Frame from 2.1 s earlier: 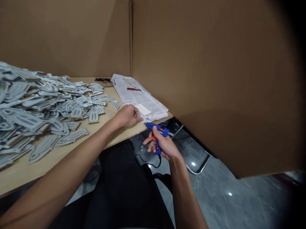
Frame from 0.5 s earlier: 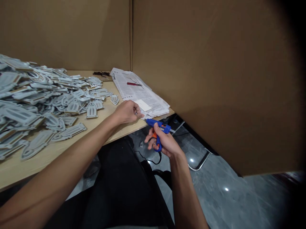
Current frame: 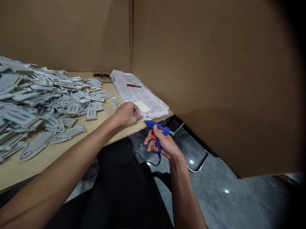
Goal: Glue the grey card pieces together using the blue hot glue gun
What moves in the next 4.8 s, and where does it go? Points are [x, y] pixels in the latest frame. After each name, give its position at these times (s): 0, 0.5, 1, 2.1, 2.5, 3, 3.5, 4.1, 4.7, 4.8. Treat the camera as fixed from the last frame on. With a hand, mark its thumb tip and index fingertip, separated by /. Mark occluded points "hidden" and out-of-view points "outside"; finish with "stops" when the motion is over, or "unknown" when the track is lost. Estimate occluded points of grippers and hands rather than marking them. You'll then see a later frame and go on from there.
blue hot glue gun: [158, 128] [158, 128] [157, 128] [158, 127] [156, 128] [155, 130] [156, 129] [154, 129] [154, 134] [153, 134]
right hand: [154, 124]/[150, 136] [154, 125]/[150, 136] [153, 125]/[149, 136] [155, 120]/[150, 134] [149, 127]/[147, 137] [146, 133]/[147, 145] [149, 129]/[147, 140] [148, 127]/[147, 138] [147, 140]/[150, 138] [149, 138]/[150, 137]

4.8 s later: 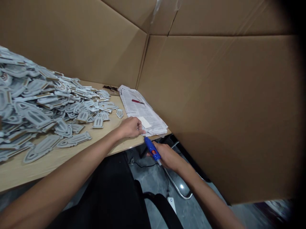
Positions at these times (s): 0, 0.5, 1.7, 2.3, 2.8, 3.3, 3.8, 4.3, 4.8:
right hand: [149, 153]/[150, 152] [151, 151]/[153, 151] [156, 142]/[152, 154] [147, 152]/[149, 161] [157, 151]/[156, 152] [149, 156]/[157, 156] [150, 149]/[149, 157] [149, 147]/[149, 157] [146, 155]/[152, 158]

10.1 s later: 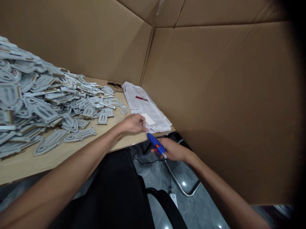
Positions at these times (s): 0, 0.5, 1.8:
left hand: [148, 131]/[143, 129] [148, 131]/[143, 129] [139, 131]/[143, 132]

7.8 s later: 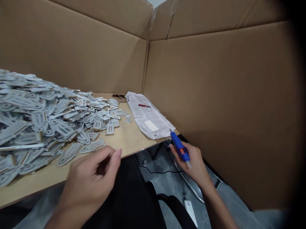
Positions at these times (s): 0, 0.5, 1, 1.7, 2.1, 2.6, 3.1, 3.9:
blue hot glue gun: [180, 146] [171, 150] [169, 151] [167, 151] [173, 149] [172, 142] [175, 137] [182, 143]
left hand: [123, 152]/[121, 161] [147, 142]/[153, 136] [147, 149]/[151, 139] [140, 150]/[150, 138] [132, 139]/[135, 139] [91, 128]/[87, 136] [91, 142]/[86, 153] [139, 134]/[144, 135]
right hand: [170, 149]/[176, 155] [162, 151]/[169, 158] [158, 151]/[163, 157] [157, 154]/[164, 159] [161, 150]/[169, 157] [160, 146]/[165, 156] [171, 139]/[176, 156] [174, 140]/[174, 153]

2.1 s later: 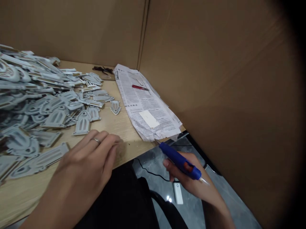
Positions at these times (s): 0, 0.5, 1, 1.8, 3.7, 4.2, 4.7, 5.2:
blue hot glue gun: [180, 161] [189, 167] [210, 174] [190, 147] [277, 185] hidden hidden hidden
left hand: [116, 149]/[121, 147] outside [7, 173]/outside [129, 136]/[137, 135] [39, 139]/[35, 148] [54, 135]/[57, 143] [82, 151]/[80, 157] unknown
right hand: [163, 163]/[173, 172] [167, 175]/[173, 186] [206, 187]/[202, 207] [181, 144]/[177, 158] unknown

